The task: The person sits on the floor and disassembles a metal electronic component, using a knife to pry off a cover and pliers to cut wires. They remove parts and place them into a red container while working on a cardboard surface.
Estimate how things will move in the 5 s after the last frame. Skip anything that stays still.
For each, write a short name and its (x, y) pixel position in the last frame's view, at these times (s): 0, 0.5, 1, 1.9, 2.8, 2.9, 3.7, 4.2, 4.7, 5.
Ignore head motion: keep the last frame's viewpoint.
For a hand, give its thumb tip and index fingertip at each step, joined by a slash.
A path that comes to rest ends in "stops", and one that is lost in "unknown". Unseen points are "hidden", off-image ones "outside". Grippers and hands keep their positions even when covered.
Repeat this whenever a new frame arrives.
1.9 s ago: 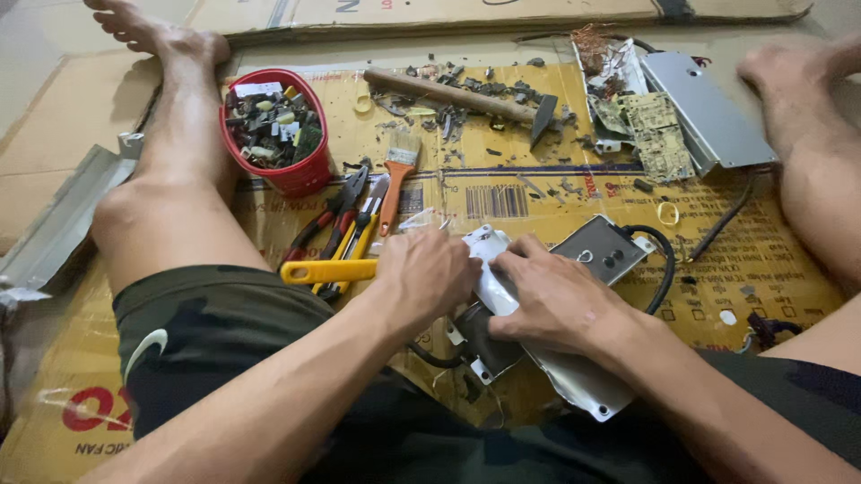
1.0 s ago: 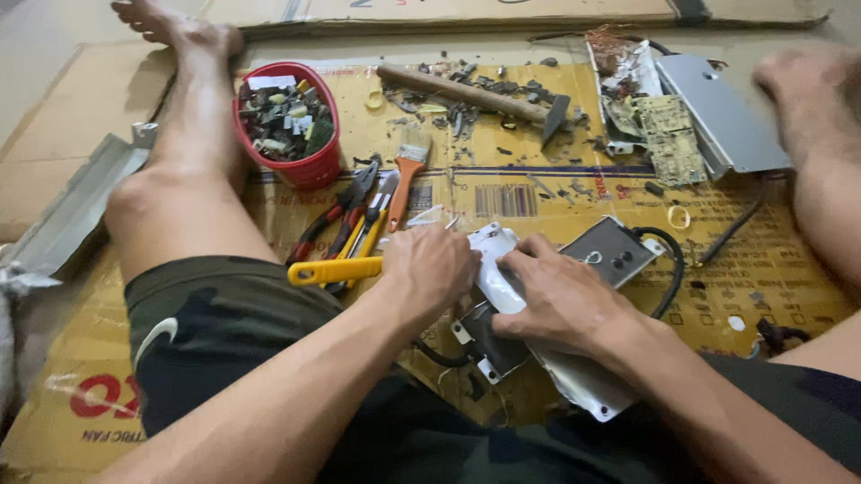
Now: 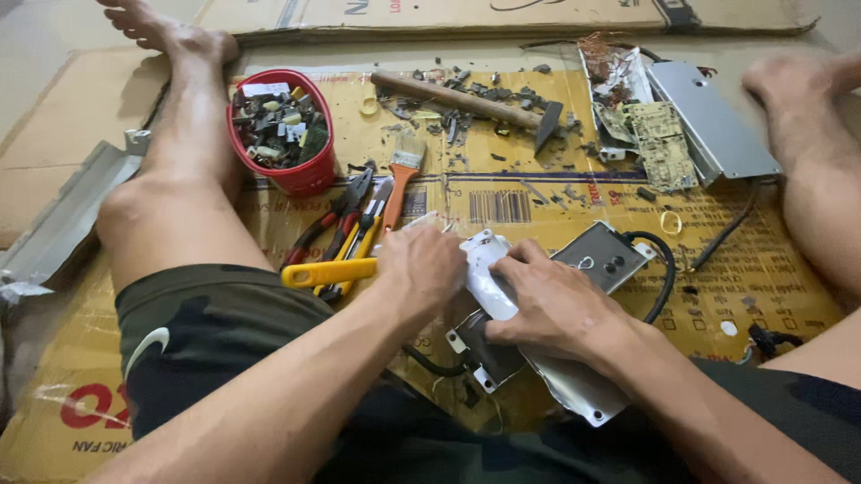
yellow-handled knife: (369, 269) (381, 271) (377, 271) (368, 282) (383, 251) stops
silver metal cover plate: (543, 347) (548, 345) (545, 347) (546, 343) (520, 251) (528, 257) (531, 266) (507, 257) (509, 274) (505, 289)
left hand: (445, 257)/(439, 272) (471, 261)/(455, 271) (465, 261)/(452, 270) (470, 250)/(449, 256) (507, 270)/(502, 277) (508, 263)/(499, 271) (514, 262)/(498, 277) (470, 243)/(466, 261) (477, 263)/(471, 287) (469, 270)/(468, 293)
right hand: (478, 331)/(496, 281) (481, 328)/(497, 277) (482, 328)/(496, 281) (472, 330)/(492, 275) (518, 156)/(549, 161) (526, 155)/(559, 166) (572, 164)/(588, 198) (561, 162)/(557, 176) (523, 192)/(554, 191) (524, 204)/(543, 191)

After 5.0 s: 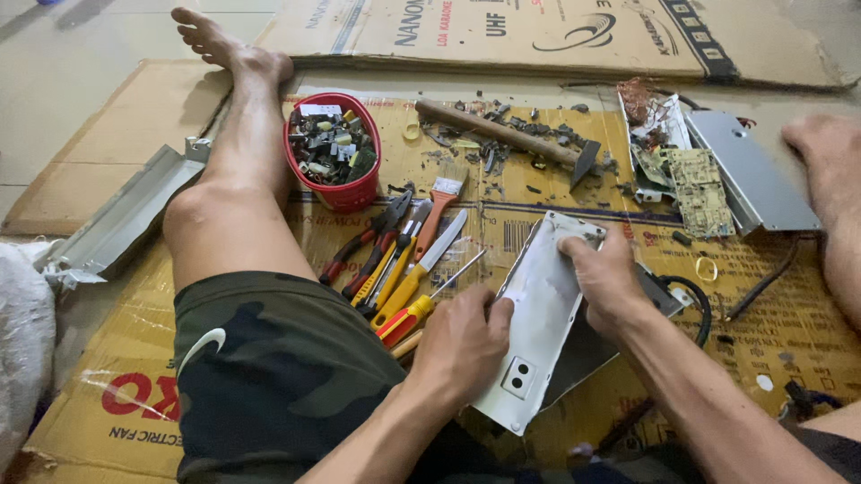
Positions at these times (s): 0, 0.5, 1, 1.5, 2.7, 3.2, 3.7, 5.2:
silver metal cover plate: (538, 320) (539, 324) (539, 323) (554, 321) (585, 371) (577, 373) (558, 361) (556, 362)
wooden-handled screwdriver: (409, 343) (409, 343) (409, 343) (409, 343) (471, 294) (476, 265) hidden hidden
left hand: (507, 298)/(502, 321) (502, 299)/(502, 319) (502, 300)/(503, 317) (522, 288)/(528, 318) (461, 309)/(458, 305) (466, 280)/(469, 276) (489, 308)/(489, 298) (486, 280)/(481, 294)
right hand: (562, 239)/(580, 227) (555, 247)/(570, 238) (552, 240)/(564, 243) (557, 228)/(568, 231) (534, 271)/(540, 231) (511, 280)/(523, 252) (483, 316)/(534, 255) (482, 323)/(515, 274)

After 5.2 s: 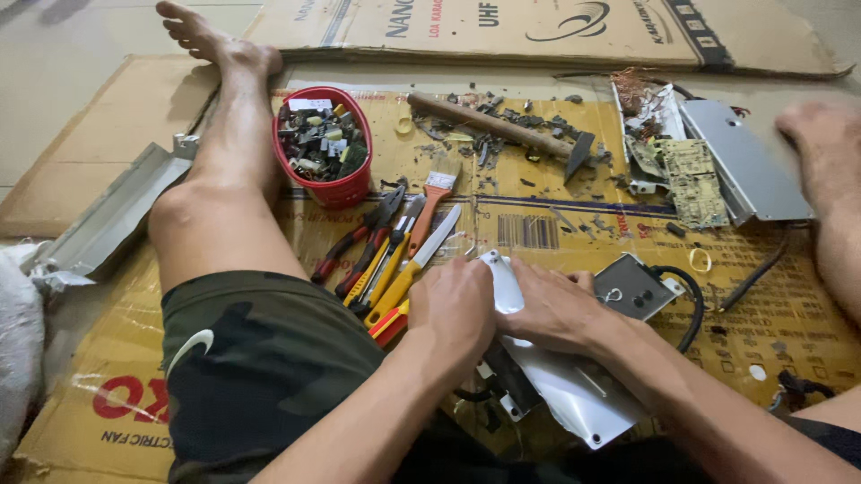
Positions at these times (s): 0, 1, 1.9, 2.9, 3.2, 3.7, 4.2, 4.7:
silver metal cover plate: (552, 356) (555, 344) (503, 283) (661, 242) (735, 220) (689, 177) stops
dark metal power supply box with cables: (612, 296) (612, 296) (612, 296) (612, 296) (612, 296) (612, 296) (566, 314) (600, 297)
left hand: (481, 276)/(476, 289) (464, 282)/(459, 286) (494, 242)/(505, 280) (497, 306)/(500, 326) (497, 307)/(496, 327) (521, 300)/(507, 323) (505, 335)/(497, 281) (422, 302)/(416, 282)
right hand: (477, 318)/(510, 269) (479, 304)/(486, 275) (572, 196)/(541, 201) (685, 242)/(673, 237) (738, 222)/(758, 236) (667, 205)/(656, 211) (593, 352)/(598, 286) (598, 344)/(605, 267)

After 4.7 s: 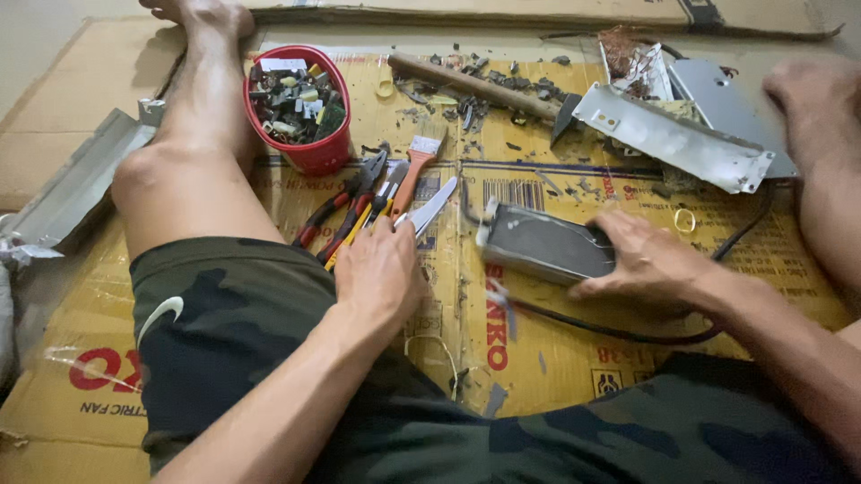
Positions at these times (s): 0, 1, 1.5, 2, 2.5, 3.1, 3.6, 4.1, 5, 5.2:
dark metal power supply box with cables: (585, 255) (601, 274) (620, 275) (621, 270) (620, 274) (619, 271) (611, 262) (609, 276) (597, 267) (600, 264)
wooden-handled screwdriver: (400, 222) (459, 237) hidden hidden hidden hidden (478, 245) (475, 254) (469, 272) (468, 270)
left hand: (408, 268)/(401, 248) (458, 248)/(445, 246) (504, 239)/(492, 248) (570, 255)/(528, 245) (495, 261)/(477, 260) (508, 218)/(495, 228) (468, 239)/(470, 238) (499, 268)/(486, 268) (458, 269)/(466, 265) (453, 266)/(460, 261)
right hand: (583, 307)/(591, 231) (480, 271)/(517, 222) (502, 282)/(524, 234) (483, 267)/(518, 225) (489, 271)/(524, 220) (495, 285)/(521, 228) (486, 283)/(514, 219) (502, 296)/(515, 254) (488, 304)/(506, 238) (485, 301)/(507, 237)

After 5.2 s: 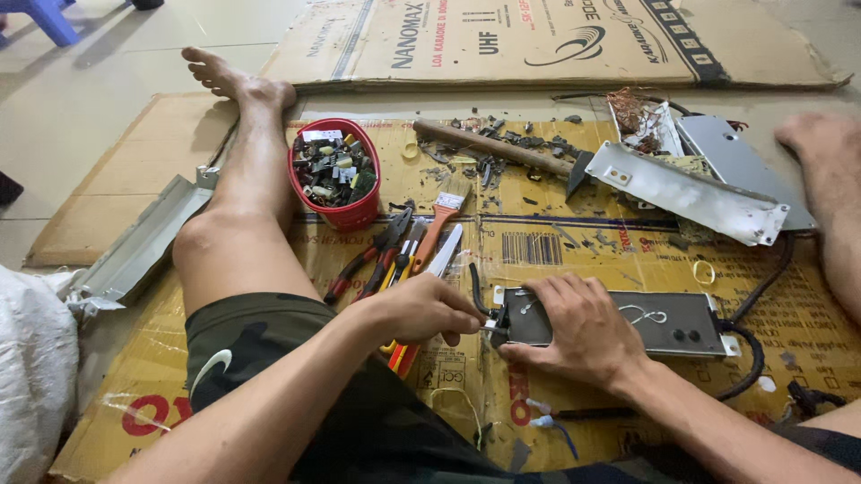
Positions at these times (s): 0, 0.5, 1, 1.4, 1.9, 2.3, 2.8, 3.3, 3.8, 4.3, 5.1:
left hand: (473, 321)/(481, 314) (491, 329)/(485, 327) (499, 298)/(491, 300) (487, 305)/(477, 312) (494, 297)/(481, 299) (471, 313)/(465, 322) (505, 290)/(501, 301) (514, 280)/(508, 285) (490, 291)/(491, 294) (491, 291)/(495, 291) (533, 274)/(521, 271)
right hand: (506, 353)/(525, 289) (503, 342)/(527, 284) (507, 338)/(528, 282) (500, 337)/(528, 283) (499, 326)/(527, 278) (500, 337)/(526, 278) (498, 350)/(529, 293) (494, 343)/(524, 300) (495, 353)/(525, 290) (494, 346)/(525, 288) (505, 347)/(529, 296)

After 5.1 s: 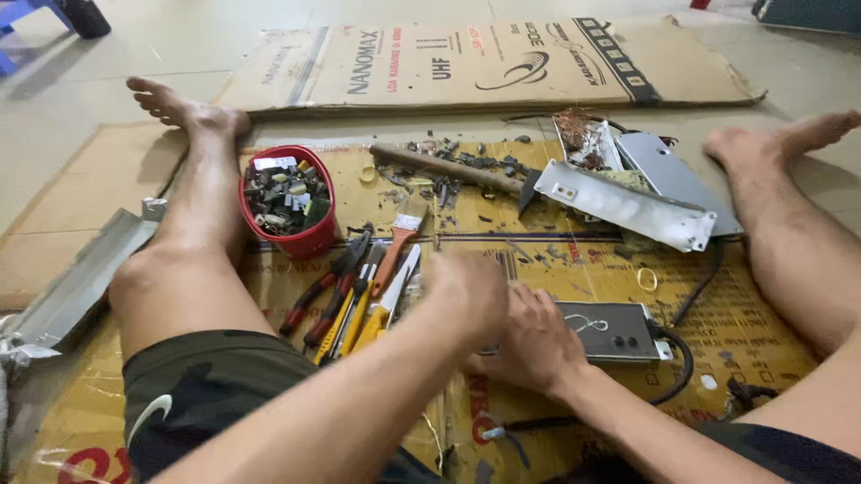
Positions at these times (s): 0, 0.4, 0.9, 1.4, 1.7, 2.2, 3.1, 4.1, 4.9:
wooden-handled screwdriver: hidden hidden hidden hidden hidden hidden (455, 335) (452, 314) (439, 321)
left hand: (486, 293)/(475, 291) (442, 307)/(445, 303) (439, 311)/(443, 309) (466, 279)/(466, 294) (455, 281)/(452, 299) (443, 311)/(448, 306) (448, 332)/(462, 336) (454, 329)/(454, 320) (433, 332)/(435, 330)
right hand: (465, 368)/(486, 315) (445, 365)/(481, 303) (452, 363)/(477, 301) (452, 363)/(482, 301) (451, 357)/(484, 299) (450, 360)/(477, 295) (468, 370)/(475, 298) (461, 331)/(475, 286) (456, 286)/(459, 289)

